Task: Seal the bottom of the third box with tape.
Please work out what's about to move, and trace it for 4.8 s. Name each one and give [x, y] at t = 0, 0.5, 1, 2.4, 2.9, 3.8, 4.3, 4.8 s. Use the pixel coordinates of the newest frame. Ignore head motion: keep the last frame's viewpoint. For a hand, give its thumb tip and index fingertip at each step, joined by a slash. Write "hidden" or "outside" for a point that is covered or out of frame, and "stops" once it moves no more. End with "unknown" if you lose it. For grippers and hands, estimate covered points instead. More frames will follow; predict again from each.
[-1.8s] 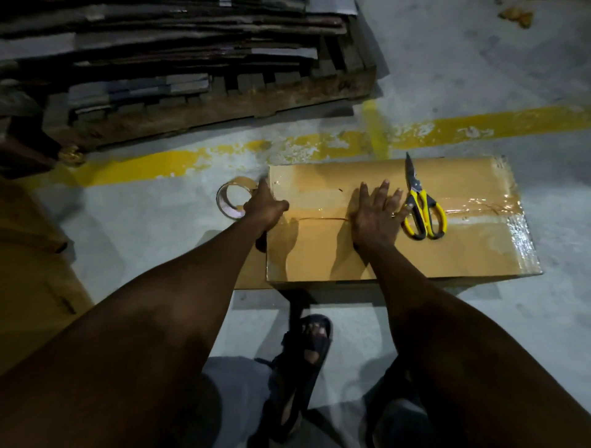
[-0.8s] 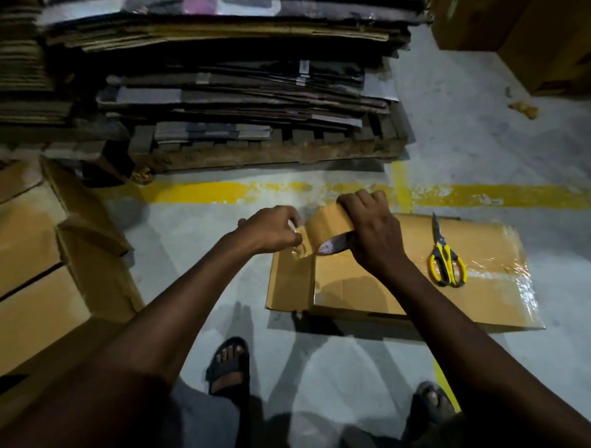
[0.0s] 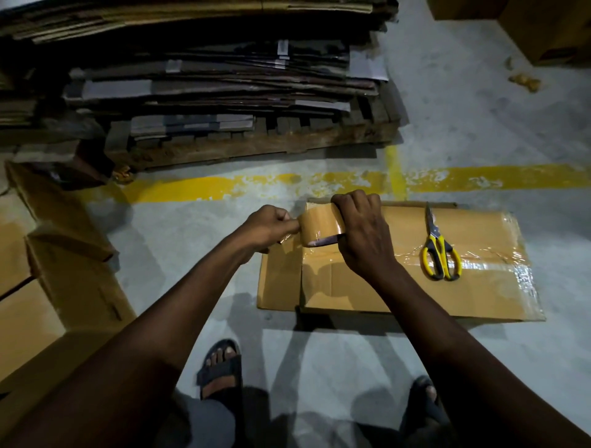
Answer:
brown packing tape roll: [323, 224] [320, 220] [306, 219] [306, 227] [310, 233] [302, 271] [301, 293] [300, 342]
left hand: [297, 225]/[292, 231] [285, 222]/[282, 215] [294, 190]/[293, 191] [311, 204]/[313, 189] [286, 224]/[294, 218] [307, 274]/[305, 271] [311, 307]/[302, 290] [300, 326]/[302, 332]
right hand: [330, 226]/[334, 200] [331, 231]/[335, 203] [293, 230]/[315, 231] [305, 224]/[310, 232] [308, 227]/[321, 241] [339, 316]/[333, 269] stops

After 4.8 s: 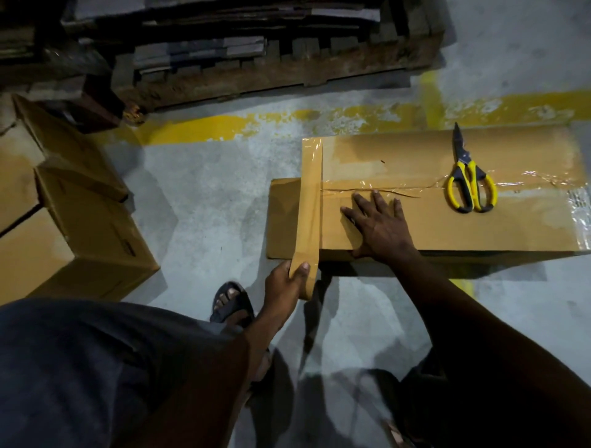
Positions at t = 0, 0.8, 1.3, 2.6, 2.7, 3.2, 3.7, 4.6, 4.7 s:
brown packing tape roll: [304, 278] [313, 275] [314, 275] [316, 280] [317, 283] [316, 296] [316, 296] [317, 300] [317, 301]
yellow and black scissors: [468, 172] [468, 172] [468, 172] [468, 172] [468, 172] [468, 172] [466, 172] [400, 254] [402, 270]
left hand: [305, 262]/[307, 268] [315, 263]/[314, 273] [314, 266]/[315, 272] [317, 265]/[320, 273] [319, 265]/[321, 271] [315, 277]/[310, 288] [317, 279]/[308, 283] [320, 288]/[308, 276] [320, 289]/[315, 278]
right hand: [350, 254]/[345, 202] [333, 249]/[326, 211] [305, 188]/[306, 168] [307, 232]/[314, 228] [306, 242]/[311, 236] [312, 256]/[306, 248] [434, 194]/[443, 181] [412, 265]/[412, 245] [413, 291]/[409, 261]

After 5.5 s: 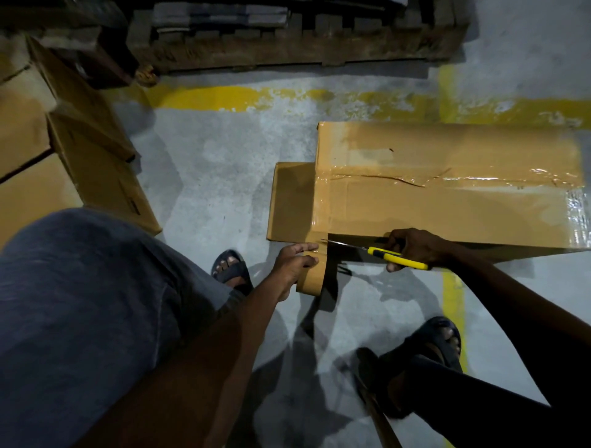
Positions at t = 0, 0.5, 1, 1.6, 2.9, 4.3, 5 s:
brown packing tape roll: [312, 274] [312, 276] [311, 275] [298, 287] [251, 151] [288, 150] [390, 175]
yellow and black scissors: [379, 253] [360, 250] [361, 250] [370, 266] [397, 181] stops
long brown cardboard box: [451, 187] [451, 187] [451, 187] [451, 187] [451, 187] [451, 187] [433, 189]
left hand: [316, 262]/[319, 246] [316, 263]/[320, 249] [315, 263]/[320, 249] [306, 276]/[317, 265] [247, 141]/[280, 131] [285, 137]/[321, 129] [387, 173]/[420, 157]
right hand: [382, 272]/[386, 253] [364, 266]/[374, 251] [361, 267]/[373, 249] [370, 275]/[387, 260] [311, 239]/[327, 207] [349, 203]/[357, 177] [500, 184]/[528, 173]

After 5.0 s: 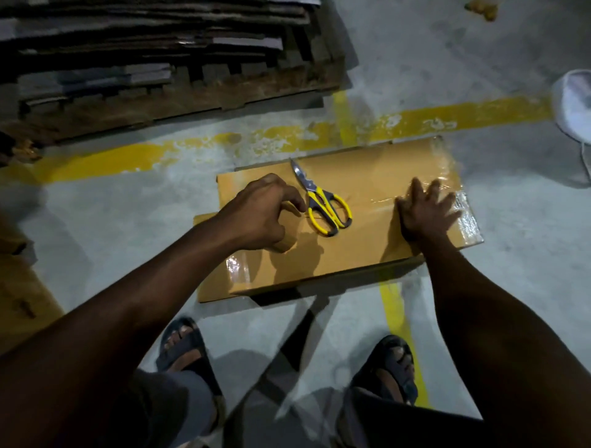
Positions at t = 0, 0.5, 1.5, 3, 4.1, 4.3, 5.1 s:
brown packing tape roll: [280, 231] [287, 240] [320, 205] [342, 186] [353, 315] [348, 312] [345, 311]
long brown cardboard box: [346, 214] [265, 221] [222, 231] stops
left hand: [275, 230]/[304, 206] [288, 230]/[312, 203] [314, 199]/[319, 177] [316, 171]/[322, 165] [318, 172]/[321, 165] [318, 173]/[322, 165] [320, 280]/[338, 248]
right hand: [399, 201]/[419, 185] [339, 224]/[365, 206] [336, 215]/[332, 200] [346, 187]/[354, 206] [359, 293]/[364, 320] [354, 292]/[360, 318] [350, 292]/[354, 314]

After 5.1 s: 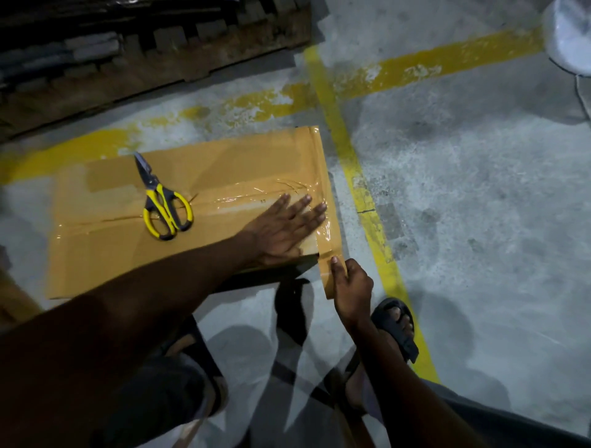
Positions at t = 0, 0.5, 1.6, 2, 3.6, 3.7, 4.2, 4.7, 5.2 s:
brown packing tape roll: [332, 277] hidden [335, 277] [337, 280] [339, 304] [341, 305] [342, 308] [342, 308] [343, 313]
yellow and black scissors: [161, 199] [161, 199] [264, 214] [301, 202] hidden hidden hidden [379, 266] [381, 271]
left hand: [303, 248]/[319, 213] [210, 314]/[207, 266] [255, 299]/[240, 258] [336, 281]/[312, 269] [338, 281]/[342, 273] [339, 282]/[343, 274] [340, 284]/[344, 275] [340, 285]/[344, 276] [343, 288]/[348, 281]
right hand: [337, 258]/[343, 279] [285, 232]/[297, 210] [277, 228]/[291, 199] [318, 217]/[333, 200] unknown

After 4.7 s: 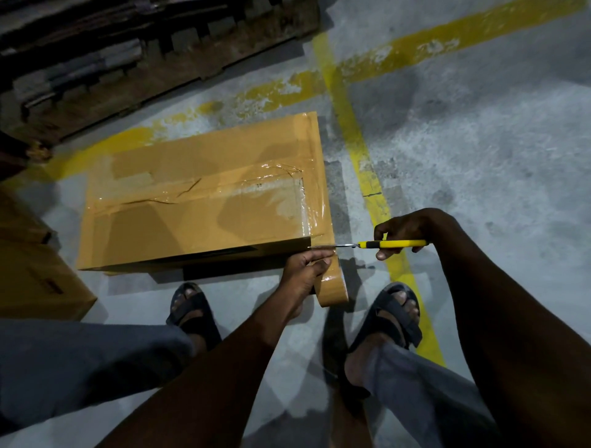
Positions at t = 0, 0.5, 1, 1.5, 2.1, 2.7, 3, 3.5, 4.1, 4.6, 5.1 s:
brown packing tape roll: [331, 284] [332, 288] [287, 273] [144, 196] [204, 171] [208, 170] [209, 170] [208, 167] [223, 164] [221, 163] [196, 151]
yellow and black scissors: [373, 245] [376, 250] [379, 197] [247, 181] [262, 196] stops
left hand: [329, 261]/[334, 252] [332, 264]/[338, 258] [272, 261]/[301, 235] [142, 172]/[176, 156] [204, 146]/[241, 133] [212, 146]/[246, 131] [213, 149]/[247, 132] [209, 141]/[240, 124] [223, 135]/[246, 116] [220, 135]/[244, 114] [191, 119]/[230, 96]
right hand: [376, 263]/[381, 252] [377, 269]/[396, 251] [371, 204]/[390, 216] [253, 195]/[261, 183] [303, 231]/[300, 257] [305, 229]/[332, 212] [306, 222]/[328, 220] [304, 138]/[317, 152] [299, 119]/[318, 99] [305, 118]/[318, 126] [307, 217]/[318, 231]

